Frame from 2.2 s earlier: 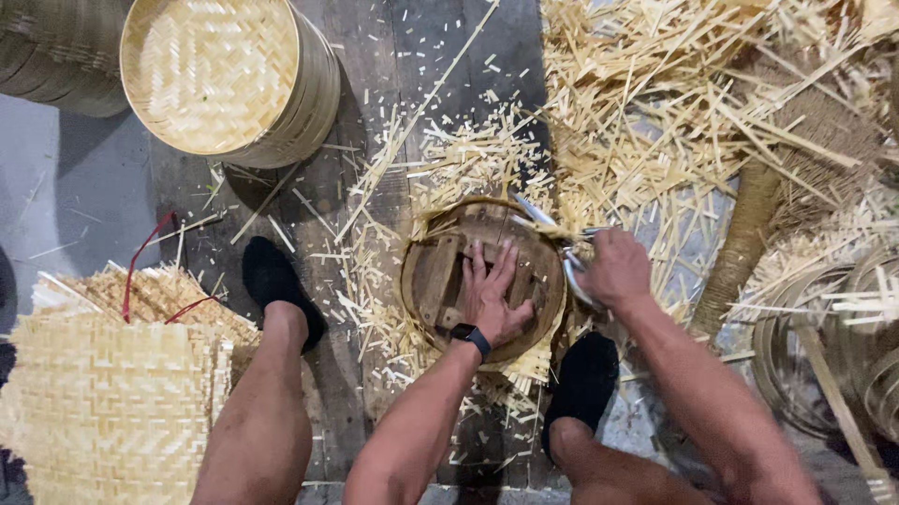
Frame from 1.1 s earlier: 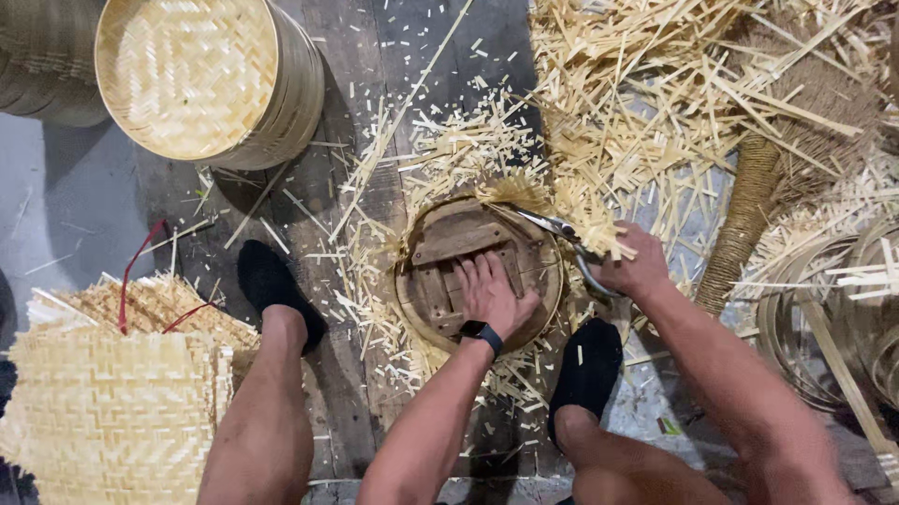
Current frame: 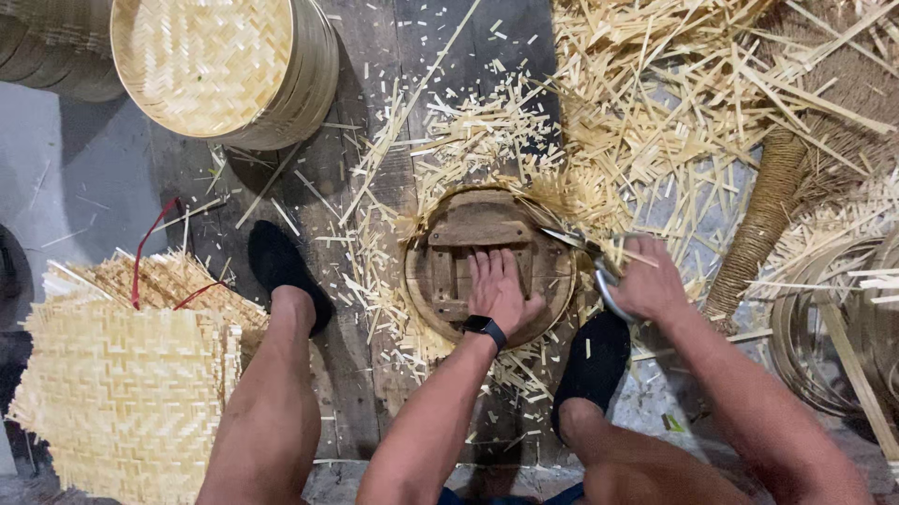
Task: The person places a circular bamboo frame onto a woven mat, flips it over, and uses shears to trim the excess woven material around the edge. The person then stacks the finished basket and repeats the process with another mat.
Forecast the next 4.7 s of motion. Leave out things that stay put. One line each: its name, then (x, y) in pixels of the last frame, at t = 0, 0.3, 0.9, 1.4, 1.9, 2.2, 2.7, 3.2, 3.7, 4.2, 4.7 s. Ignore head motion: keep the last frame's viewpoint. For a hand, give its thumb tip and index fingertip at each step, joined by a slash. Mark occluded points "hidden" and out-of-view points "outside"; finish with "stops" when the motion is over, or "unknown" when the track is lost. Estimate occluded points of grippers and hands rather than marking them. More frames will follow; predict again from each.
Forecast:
metal shears: (593, 251) (590, 256) (599, 275) (605, 241) (574, 227) (583, 225) (584, 226) (572, 219) (568, 217) (583, 220) (599, 228)
left hand: (535, 295)/(502, 248) (536, 297)/(502, 249) (537, 300)/(505, 250) (532, 314)/(513, 255) (505, 315)/(519, 271) (515, 290)/(478, 246) (535, 299)/(505, 228) (518, 331)/(538, 260) (554, 273)/(495, 240) (541, 315)/(514, 255) (514, 343)/(520, 275)
right hand: (594, 274)/(618, 249) (590, 287)/(626, 260) (596, 297)/(628, 296) (602, 253)/(629, 249) (588, 247)/(617, 225) (596, 247)/(621, 228) (597, 241)/(622, 230) (592, 236)/(621, 228) (597, 224)/(609, 222) (604, 241)/(624, 226) (630, 247)/(633, 225)

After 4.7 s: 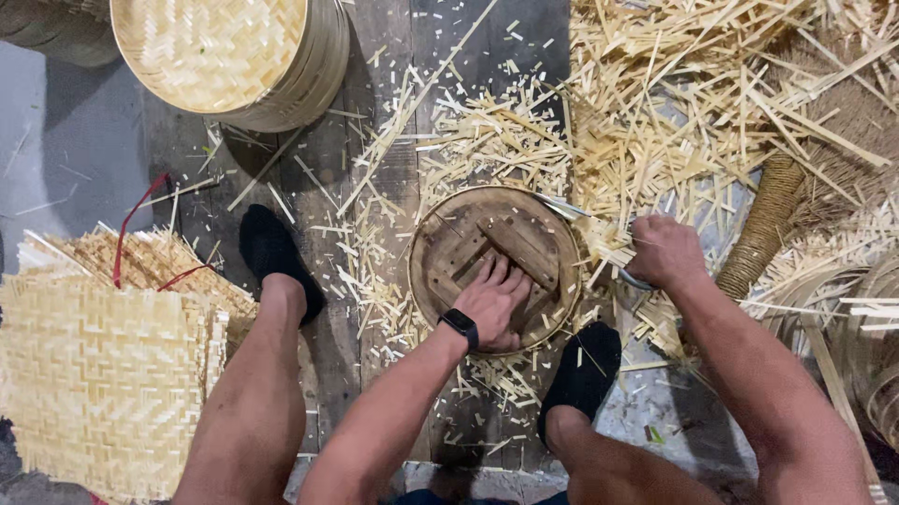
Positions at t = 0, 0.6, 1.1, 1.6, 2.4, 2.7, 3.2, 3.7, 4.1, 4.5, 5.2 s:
metal shears: (607, 234) (680, 208) (675, 203) stops
round wooden mold: (494, 269) (499, 275) (508, 283) (496, 279) (496, 277) (492, 257) (492, 264) (539, 235) (590, 285) (571, 261) hidden
round woven bamboo basket: (494, 269) (499, 275) (505, 283) (496, 279) (496, 277) (492, 259) (493, 265) (529, 223) (452, 205) (463, 238) (486, 189)
left hand: (514, 344)/(525, 276) (515, 329)/(527, 294) (546, 204)/(533, 202) (464, 203)/(446, 208) (420, 295)/(425, 307) (441, 300)/(440, 317) (458, 297)/(459, 304) (494, 286)/(470, 244) (373, 206)/(361, 198) (365, 187)/(370, 191) (508, 292)/(512, 266)
right hand: (636, 255)/(640, 234) (664, 225)/(682, 224) (572, 270)/(584, 274) (567, 312)/(591, 307) (576, 298)/(581, 296) (577, 282)/(578, 278) (577, 275)/(595, 264) (600, 220)/(555, 212) (660, 275)/(628, 256) (593, 293)/(554, 302) (580, 302)/(564, 309)

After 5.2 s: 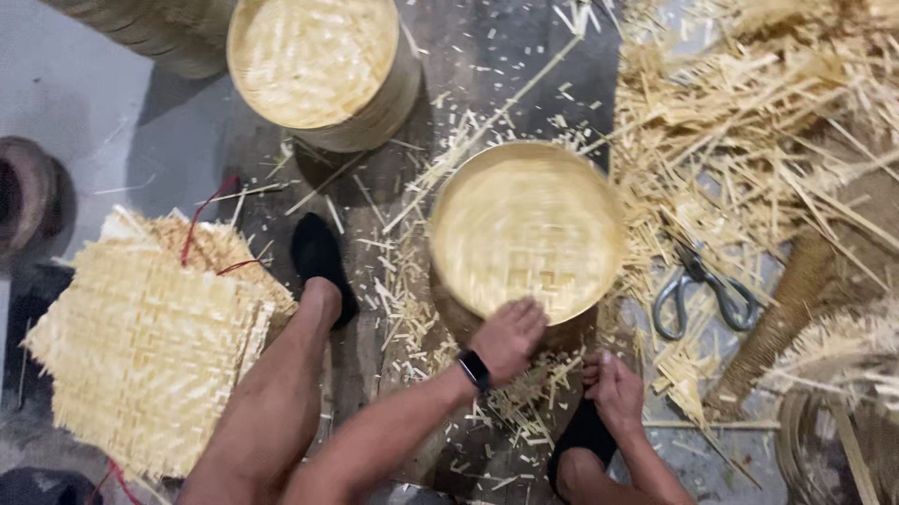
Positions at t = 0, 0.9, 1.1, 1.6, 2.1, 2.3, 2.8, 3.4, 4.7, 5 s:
round woven bamboo basket: (527, 233) (277, 31) (278, 33) (279, 31) (279, 29) (293, 74) stops
square woven bamboo mat: (145, 353) (145, 353) (145, 353) (145, 353) (145, 353) (145, 353) (127, 371) (34, 455) (521, 307) (515, 308)
left hand: (535, 334)/(541, 310) (335, 126)/(343, 109) (341, 119)/(353, 109) (328, 136)/(319, 98) (333, 127)/(339, 106) (320, 139)/(306, 100) (252, 379)/(211, 362) (165, 401)/(160, 389) (444, 306)/(436, 308) (443, 307)/(434, 305)
right hand: (604, 355)/(585, 361) (604, 347)/(591, 353) (602, 345)/(590, 354) (605, 344)/(593, 353) (605, 340)/(594, 350) (607, 340)/(595, 347) (604, 341)/(592, 346) (613, 335)/(602, 339) (598, 312)/(625, 306) (517, 348)/(524, 312)

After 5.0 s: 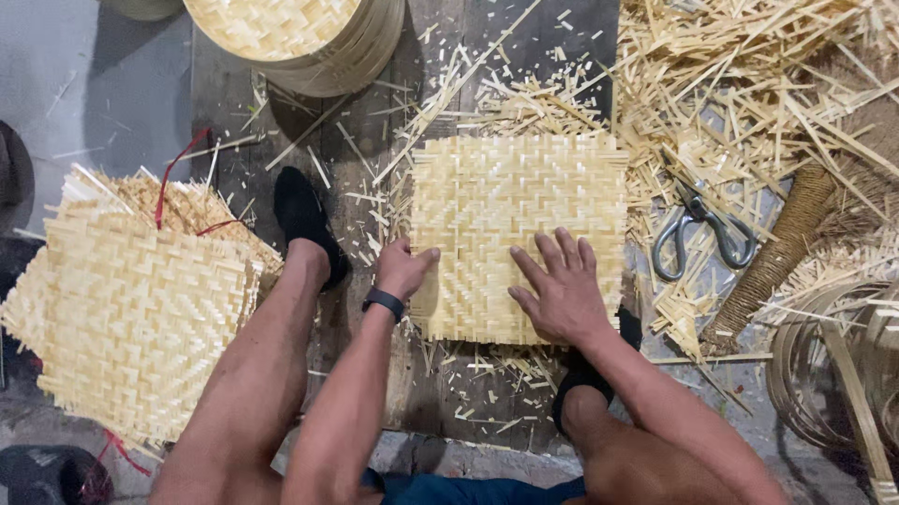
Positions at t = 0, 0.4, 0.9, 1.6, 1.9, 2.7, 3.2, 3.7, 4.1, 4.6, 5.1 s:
square woven bamboo mat: (517, 238) (573, 263) (520, 237) (496, 220) (539, 239) stops
circular bamboo hoop: hidden hidden hidden hidden outside outside (631, 319) (586, 240) (561, 286) (538, 233) (537, 225)
left hand: (434, 252)/(423, 250) (544, 339)/(545, 313) (435, 251)/(414, 251) (420, 228)/(381, 205) (441, 212)/(386, 165) (520, 205)/(589, 208) (406, 187)/(427, 222) (420, 183)/(438, 201) (420, 209)/(426, 231) (437, 220)/(431, 211) (448, 233)/(441, 225)

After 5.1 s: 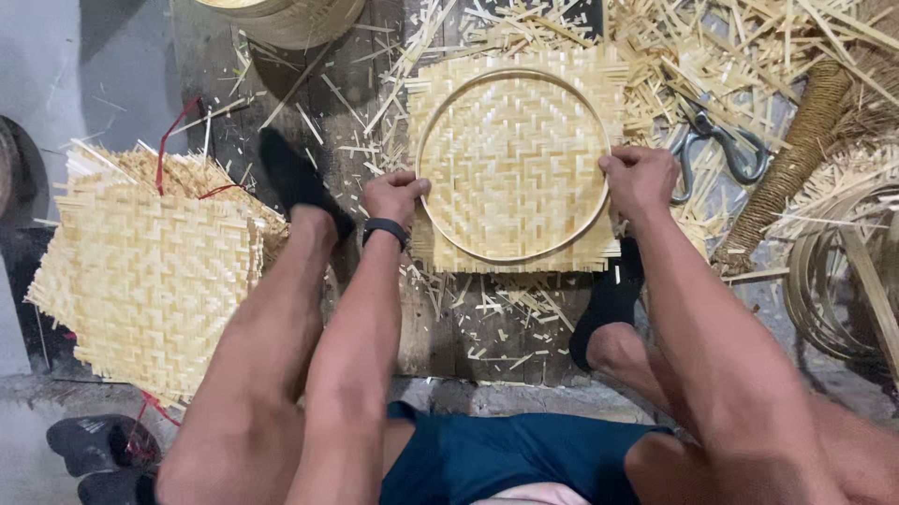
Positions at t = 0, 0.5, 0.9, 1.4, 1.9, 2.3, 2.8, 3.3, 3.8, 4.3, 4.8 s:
square woven bamboo mat: (515, 161) (515, 161) (515, 161) (515, 161) (526, 156) (522, 172) (519, 184) (513, 197) (516, 151) (500, 185) (505, 193)
circular bamboo hoop: (514, 166) (519, 172) (516, 171) (516, 169) (525, 172) (522, 177) (519, 187) (513, 199) (516, 153) (500, 187) (505, 193)
left hand: (424, 185)/(418, 177) (428, 185)/(419, 179) (425, 187)/(418, 182) (448, 126)/(433, 108) (513, 73)/(515, 62) (516, 69)/(498, 100) (505, 77)/(487, 97) (443, 111)/(442, 130) (388, 147)/(386, 153) (390, 164)/(420, 153) (430, 181)/(430, 181)
right hand: (605, 162)/(615, 154) (611, 164)/(622, 158) (607, 163)/(618, 156) (507, 233)/(526, 175) (491, 235)/(494, 187) (542, 63)/(545, 88) (577, 92)/(584, 125) (596, 105)/(598, 117) (739, 148)/(758, 157) (620, 136)/(585, 144) (599, 150)/(596, 154)

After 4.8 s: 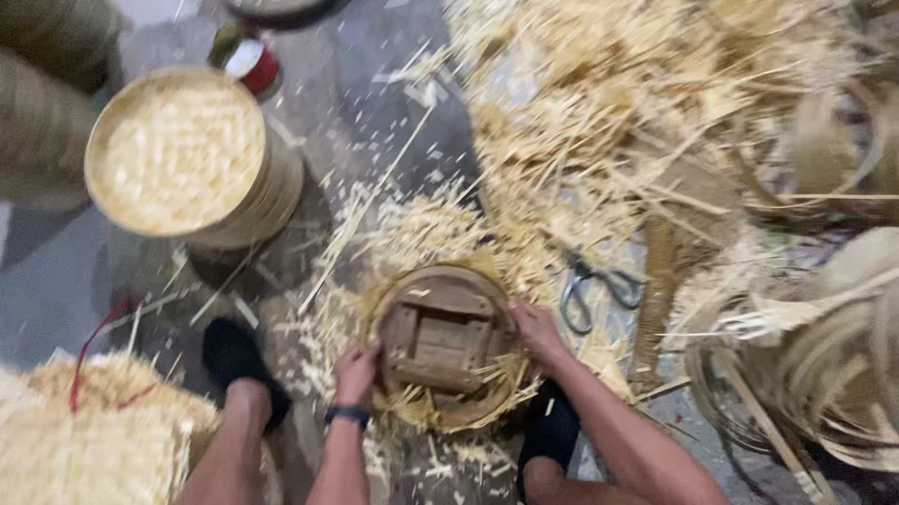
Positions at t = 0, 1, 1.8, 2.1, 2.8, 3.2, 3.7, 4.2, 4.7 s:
metal shears: (586, 274) (586, 274) (587, 307) (609, 340) (540, 321) (544, 318) (557, 335) (559, 327) (540, 322)
round wooden mold: (444, 344) (456, 369) (454, 367) (465, 356) (442, 353) (459, 352) (463, 362) (464, 367) (458, 362)
square woven bamboo mat: (444, 346) (458, 373) (454, 370) (465, 358) (438, 353) (457, 352) (462, 365) stops
circular bamboo hoop: (444, 346) (458, 373) (454, 370) (464, 358) (441, 354) (458, 353) (462, 365) (463, 368) (458, 364)
left hand: (377, 343)/(377, 342) (419, 320)/(409, 308) (501, 396)/(436, 353) (489, 432)/(477, 379) (488, 342)/(432, 327) (497, 364)/(478, 332) (489, 388)/(486, 354) (506, 365)/(448, 335) (506, 395)/(478, 330)
right hand: (512, 305)/(512, 306) (492, 325)/(514, 315) (592, 341)/(604, 321) (594, 358)/(612, 353) (541, 344)/(561, 325) (561, 339)/(577, 327) (564, 346)/(578, 344) (562, 341)/(582, 329) (549, 337)/(568, 326)

